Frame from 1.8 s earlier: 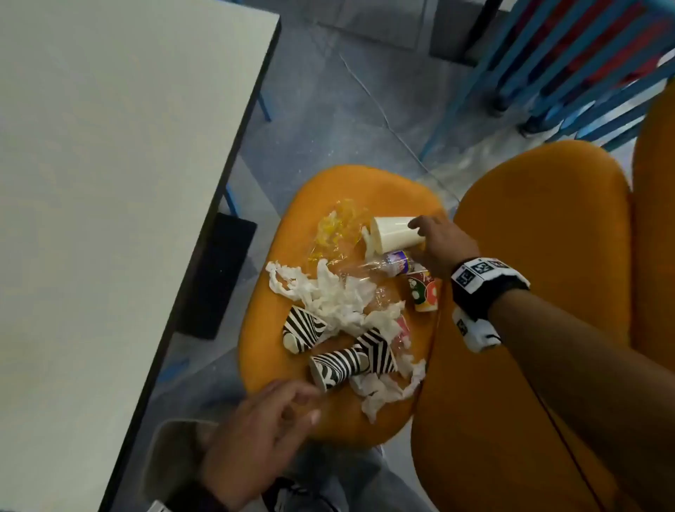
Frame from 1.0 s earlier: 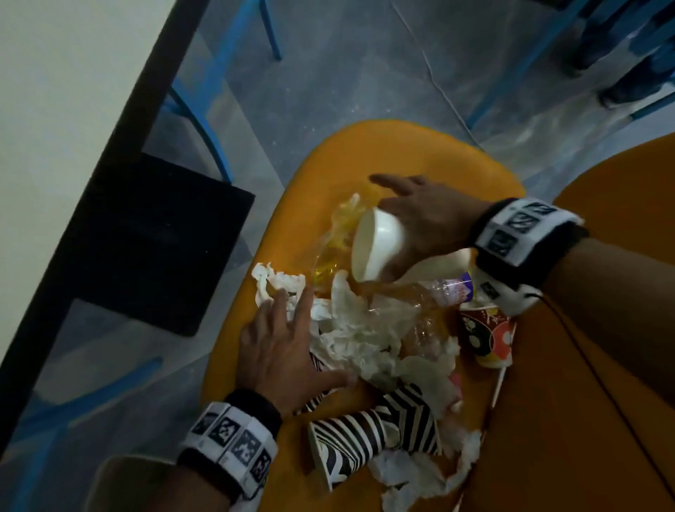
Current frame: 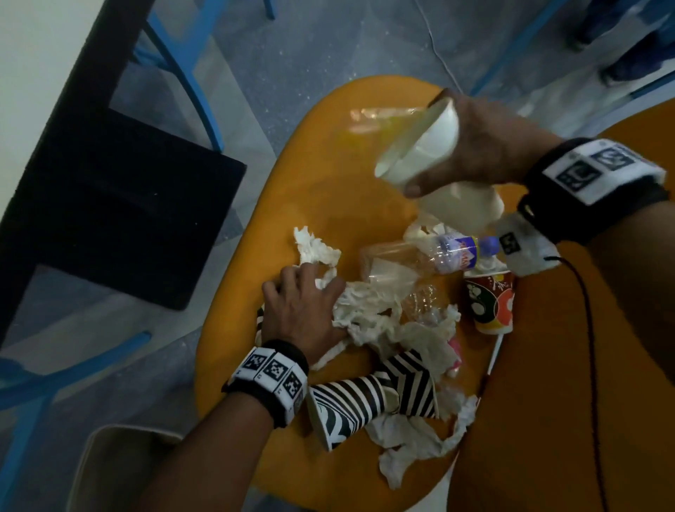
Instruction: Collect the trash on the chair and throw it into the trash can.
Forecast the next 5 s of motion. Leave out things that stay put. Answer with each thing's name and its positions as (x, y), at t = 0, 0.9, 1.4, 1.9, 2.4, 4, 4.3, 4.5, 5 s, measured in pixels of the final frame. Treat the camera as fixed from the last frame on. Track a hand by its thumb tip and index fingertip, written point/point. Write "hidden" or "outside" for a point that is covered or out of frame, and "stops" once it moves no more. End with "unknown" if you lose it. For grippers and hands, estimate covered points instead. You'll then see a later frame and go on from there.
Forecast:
large white paper cup: (441, 169) (411, 431) (403, 371) (394, 359) (418, 372) (457, 282) (351, 503) outside outside
clear and yellow plastic wrapper: (382, 129) (389, 364) (384, 308) (382, 301) (419, 269) (445, 179) (257, 414) outside outside
large wad of white tissue: (353, 301) (295, 301) (324, 310) (340, 310) (316, 273) (283, 380) (156, 497) outside outside
zebra-striped paper cup: (264, 322) (285, 398) (300, 403) (316, 381) (303, 364) (343, 388) (192, 473) outside outside
left hand: (349, 341)/(331, 295) (304, 332)/(283, 311) (334, 348)/(305, 295) (343, 306)/(350, 293) (313, 283)/(312, 253) (307, 376)/(314, 331) (180, 465)/(166, 456) outside outside
right hand: (398, 196)/(421, 127) (380, 436)/(409, 362) (374, 382)/(403, 311) (373, 354)/(374, 306) (425, 369)/(401, 315) (433, 261)/(449, 217) outside/(311, 402) outside outside

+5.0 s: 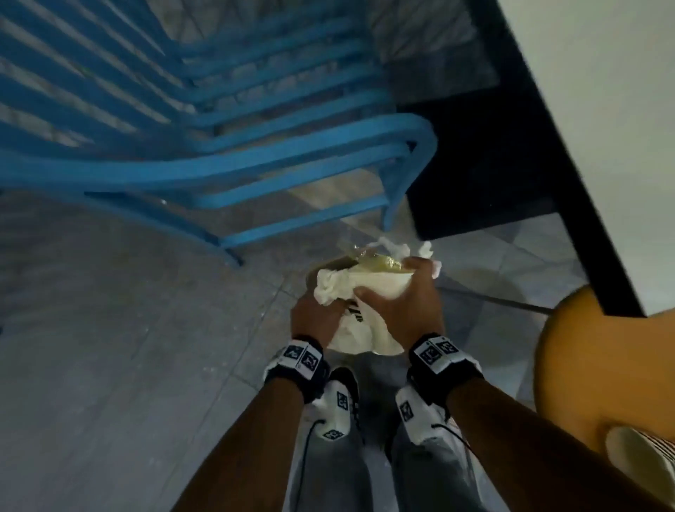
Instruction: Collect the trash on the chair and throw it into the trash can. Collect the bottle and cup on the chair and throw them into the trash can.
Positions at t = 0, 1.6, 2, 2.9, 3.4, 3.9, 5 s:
large white paper cup: (380, 308) (347, 313) (347, 313) (347, 313) (347, 313) (347, 313) hidden
clear and yellow plastic wrapper: (374, 259) (375, 307) (375, 307) (375, 307) (375, 307) (375, 307) hidden
large wad of white tissue: (335, 287) (348, 283) (348, 283) (348, 283) (348, 283) (348, 283) hidden
zebra-striped paper cup: (674, 463) (674, 463) (674, 463) (674, 463) (674, 463) (661, 456) outside
left hand: (349, 290)/(342, 291) (407, 346)/(425, 335) outside outside outside outside outside
right hand: (354, 292)/(398, 262) (582, 428)/(579, 428) outside outside outside outside outside

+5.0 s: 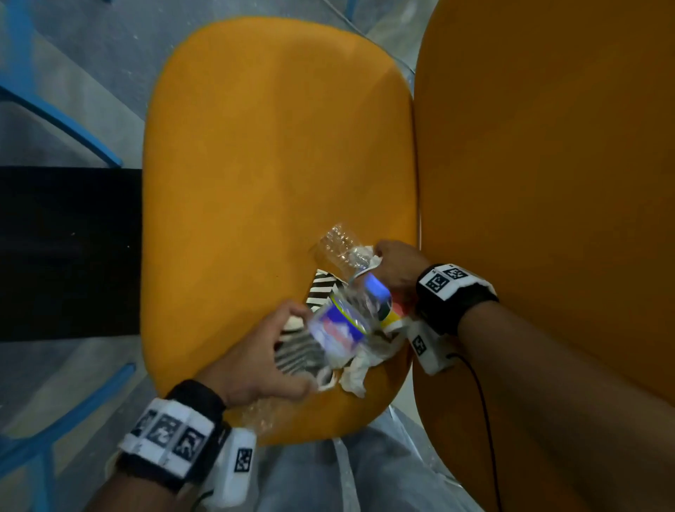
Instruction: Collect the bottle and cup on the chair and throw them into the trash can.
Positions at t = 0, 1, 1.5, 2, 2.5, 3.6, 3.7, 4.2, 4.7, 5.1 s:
zebra-striped paper cup: (298, 350) (273, 339) (299, 417) (280, 396) (281, 387) (203, 339) (199, 355) outside outside hidden
zebra-striped paper cup: (324, 292) (301, 299) (333, 390) (314, 364) (316, 362) (233, 300) (226, 310) (119, 469) outside hidden
clear bottle with blue cap and purple label: (322, 343) (242, 299) (280, 373) (252, 355) (264, 343) (141, 326) (127, 349) outside outside outside
clear bottle with pink and blue label: (348, 257) (389, 288) (339, 313) (394, 288) (351, 296) (349, 173) (314, 181) (117, 405) outside (108, 485)
red, green and yellow paper cup: (391, 309) (398, 368) (364, 394) (378, 367) (358, 372) (358, 266) (341, 282) (231, 449) outside (182, 478)
long crumpled white tissue: (364, 364) (364, 364) (341, 342) (337, 337) (317, 310) (304, 233) (271, 256) (59, 502) outside hidden
small crumpled white tissue: (367, 259) (410, 299) (406, 309) (417, 301) (375, 304) (380, 187) (350, 195) (167, 379) outside (133, 462)
left hand: (322, 394)/(319, 323) (258, 313)/(286, 294) (290, 372)/(318, 359) (270, 359)/(301, 336) (280, 338)/(310, 337) (128, 334)/(188, 272) (120, 357)/(169, 290) outside outside outside
right hand: (351, 286)/(373, 262) (368, 330)/(378, 318) (327, 354)/(360, 312) (368, 327)/(373, 306) (331, 338)/(346, 310) (319, 232)/(327, 202) (289, 253)/(296, 224) (136, 488)/(110, 454) outside outside/(115, 487)

